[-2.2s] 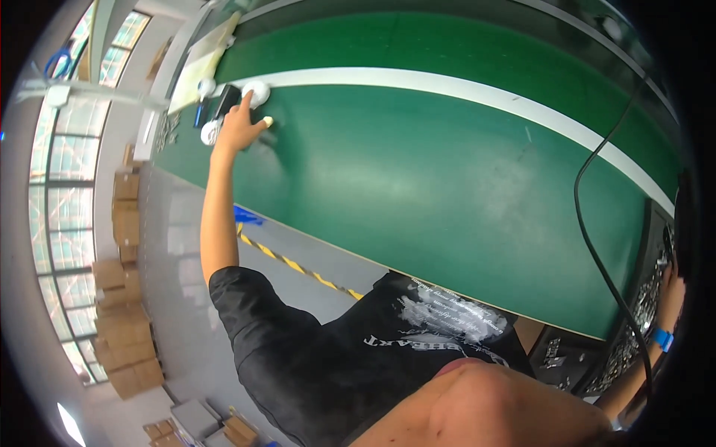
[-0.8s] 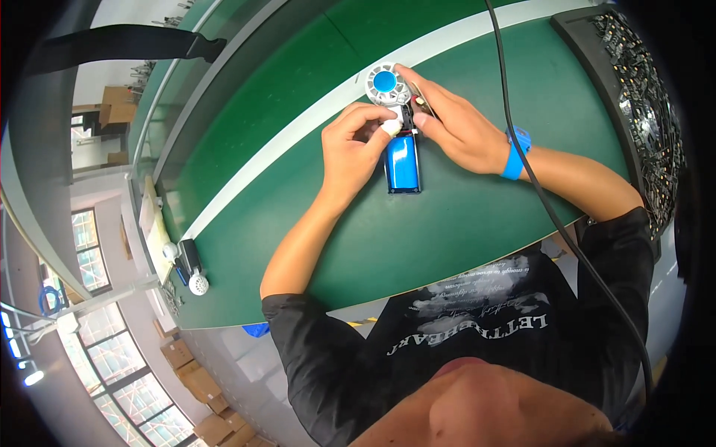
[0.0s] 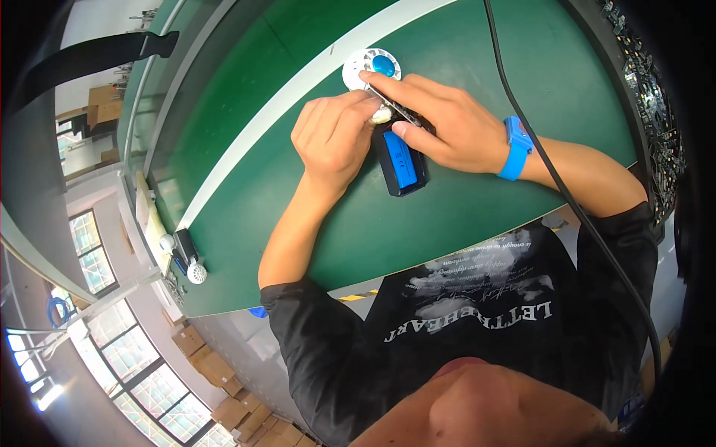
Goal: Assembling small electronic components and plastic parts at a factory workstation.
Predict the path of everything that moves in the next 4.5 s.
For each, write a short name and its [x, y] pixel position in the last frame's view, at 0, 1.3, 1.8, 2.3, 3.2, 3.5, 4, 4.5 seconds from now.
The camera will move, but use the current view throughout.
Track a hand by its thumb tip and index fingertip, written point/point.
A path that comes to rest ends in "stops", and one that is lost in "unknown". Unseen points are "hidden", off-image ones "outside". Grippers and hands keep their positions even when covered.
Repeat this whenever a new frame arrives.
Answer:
handheld fan with white head and blue battery: [389, 123] [261, 9] hidden hidden hidden hidden hidden hidden
handheld fan with white head and blue battery: [190, 257] [190, 257] [183, 271] [227, 183] [403, 55] [394, 51] [412, 67] [419, 76]
black circuit board: hidden hidden hidden hidden [455, 45] [412, 38] [414, 46] [424, 55]
left hand: [369, 107]/[370, 103] [227, 8]/[242, 11] [172, 225]/[167, 235] [261, 164]/[243, 154] [383, 54]/[377, 48] [373, 41]/[371, 32] [385, 54]/[385, 40] [392, 60]/[393, 45]
right hand: [404, 126]/[366, 72] [598, 59]/[582, 6] unknown

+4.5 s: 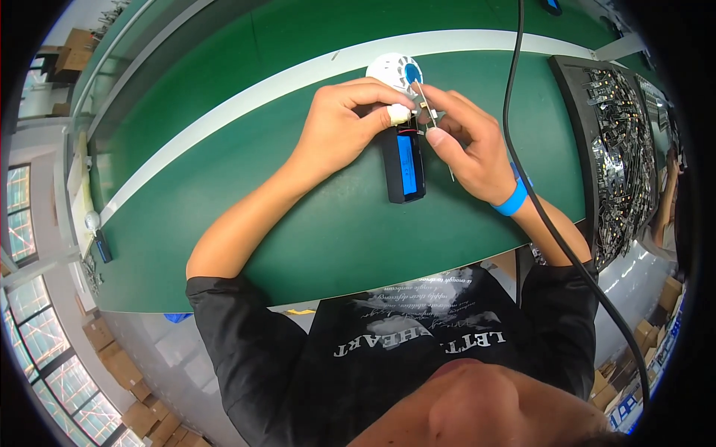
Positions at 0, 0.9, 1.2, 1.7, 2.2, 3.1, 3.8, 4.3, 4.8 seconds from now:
handheld fan with white head and blue battery: [401, 129] [398, 136] [399, 137] [391, 146] outside hidden hidden hidden hidden
handheld fan with white head and blue battery: [553, 6] [553, 6] [553, 6] [553, 6] [553, 6] [478, 20] [288, 139] [284, 142] [287, 132]
black circuit board: [433, 123] [429, 133] [425, 129] [425, 136] hidden hidden hidden hidden hidden
black circuit board: hidden hidden hidden hidden hidden [563, 131] [483, 103] [386, 101] [380, 110]
left hand: [397, 115]/[404, 99] [407, 122]/[405, 118] [404, 124]/[399, 123] [404, 122]/[398, 108] outside [427, 11]/[424, 6] [345, 96]/[355, 82] [351, 100]/[349, 95] [349, 102]/[345, 98]
right hand: [434, 135]/[418, 87] [432, 145]/[418, 98] [428, 146]/[414, 99] [432, 149]/[407, 112] [580, 158]/[583, 127] [565, 137]/[578, 115] [513, 109]/[479, 88] [384, 114]/[365, 66] [385, 116]/[363, 71]

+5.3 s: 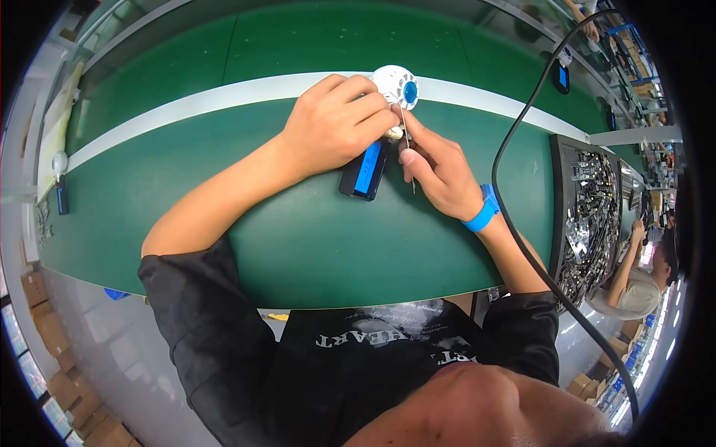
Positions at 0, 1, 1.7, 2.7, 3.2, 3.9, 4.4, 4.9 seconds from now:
handheld fan with white head and blue battery: [379, 134] outside hidden hidden hidden hidden hidden hidden
handheld fan with white head and blue battery: [562, 70] [562, 70] [491, 29] [394, 143] [392, 161] [387, 162] [398, 190] outside
black circuit board: hidden hidden [542, 222] [425, 150] [425, 159] [413, 156] [387, 181] hidden
left hand: [383, 124]/[382, 117] outside [508, 40]/[499, 25] [388, 138]/[406, 129] [405, 150]/[408, 139] [390, 147]/[389, 143] [395, 180]/[403, 157] outside
right hand: [407, 153]/[398, 105] [561, 226]/[565, 201] [536, 236]/[535, 222] [429, 158]/[425, 107] [430, 167]/[421, 121] [421, 173]/[408, 136] [406, 220]/[385, 186] [568, 190]/[570, 163]

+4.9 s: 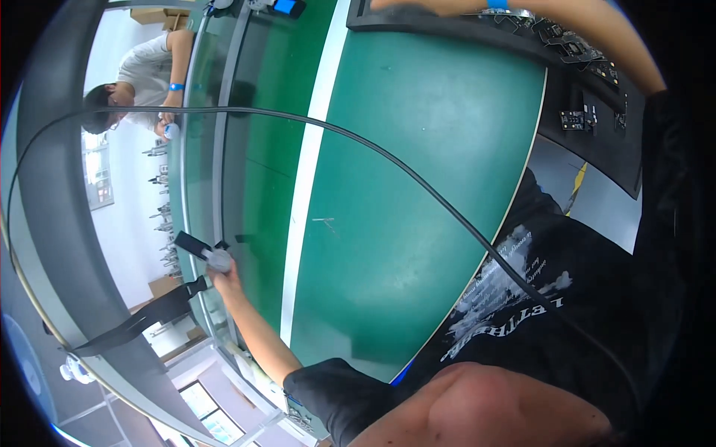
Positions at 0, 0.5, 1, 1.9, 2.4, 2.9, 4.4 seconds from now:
handheld fan with white head and blue battery: [206, 254] [189, 199] [189, 199] hidden hidden hidden hidden
handheld fan with white head and blue battery: [279, 6] [279, 6] [279, 6] [279, 6] [300, 104] [324, 236] [341, 248]
black circuit board: hidden hidden [334, 177] [312, 109] [314, 101] [354, 185] [357, 219]
left hand: [204, 263]/[210, 253] [157, 245]/[145, 200] [274, 413]/[257, 374] [242, 93]/[228, 104] [274, 116]/[266, 109] [343, 218]/[335, 210] [354, 228]/[346, 231]
right hand: [428, 16]/[388, 9] outside [339, 177]/[305, 181] [305, 101]/[290, 100] [311, 108]/[293, 90] [352, 190]/[323, 178] [368, 220]/[327, 219]

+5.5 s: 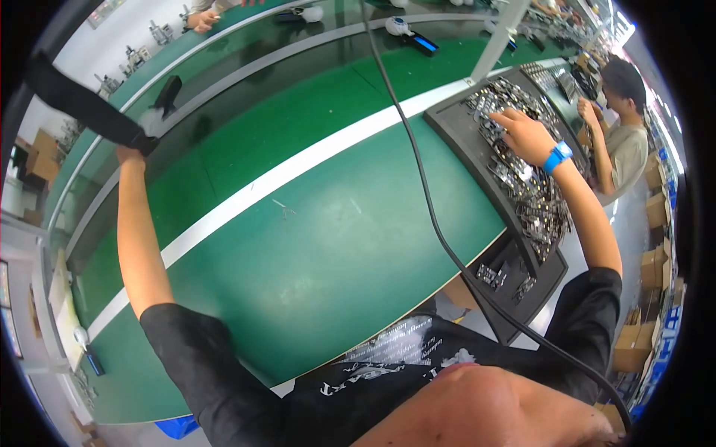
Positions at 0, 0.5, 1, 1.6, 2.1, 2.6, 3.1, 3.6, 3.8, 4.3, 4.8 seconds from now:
handheld fan with white head and blue battery: [412, 36] [412, 36] [412, 36] [412, 36] [412, 36] [412, 36] [331, 66] [311, 177] [283, 192] [289, 204] [282, 206]
black circuit board: hidden hidden [330, 147] [331, 155] [327, 154] [322, 147] [355, 100] [312, 182] [316, 186] [315, 192] [312, 191]
left hand: [169, 131]/[170, 134] [234, 169]/[232, 160] [235, 170]/[230, 161] [233, 172]/[225, 161] [234, 173]/[222, 158] [242, 140]/[231, 132] [304, 63]/[288, 67] [278, 189]/[277, 183] [279, 185]/[279, 175] [294, 195]/[295, 185] [295, 195]/[295, 190]
right hand: [511, 138]/[493, 114] [518, 112]/[499, 99] [338, 155]/[323, 131] [337, 170]/[322, 140] [332, 169]/[318, 140] [323, 161]/[316, 123] [349, 112]/[366, 78] [314, 187]/[303, 146] [316, 197]/[299, 156] [328, 205]/[301, 169] [326, 203]/[297, 169]

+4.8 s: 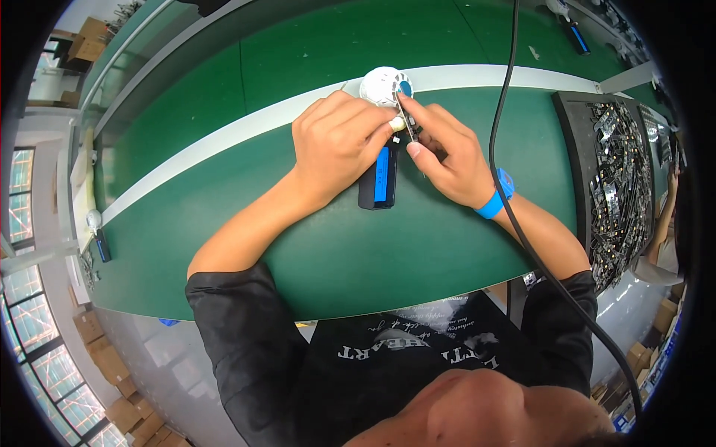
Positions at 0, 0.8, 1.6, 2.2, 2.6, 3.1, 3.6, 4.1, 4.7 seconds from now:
handheld fan with white head and blue battery: [381, 140] [421, 129] outside hidden hidden hidden hidden hidden hidden
handheld fan with white head and blue battery: [571, 28] [571, 28] [571, 28] [571, 28] [571, 28] [445, 12] [373, 133] [398, 146] [399, 147]
black circuit board: [408, 126] [370, 136] hidden hidden hidden hidden hidden hidden hidden
black circuit board: hidden hidden hidden [430, 87] [482, 58] [513, 57] [423, 127] [433, 137] [428, 139]
left hand: [386, 123]/[390, 118] [361, 72]/[359, 71] [354, 110]/[367, 98] [353, 97]/[363, 86] outside [464, 2]/outside [372, 100]/[378, 93] [394, 125]/[400, 113] [397, 125]/[396, 119]
right hand: [418, 145]/[401, 95] [431, 162]/[412, 121] [609, 135]/[598, 105] [433, 101]/[426, 77] [486, 56]/[472, 45] [524, 56]/[508, 44] [426, 121]/[405, 103] [435, 133]/[420, 94] [421, 142]/[411, 102]

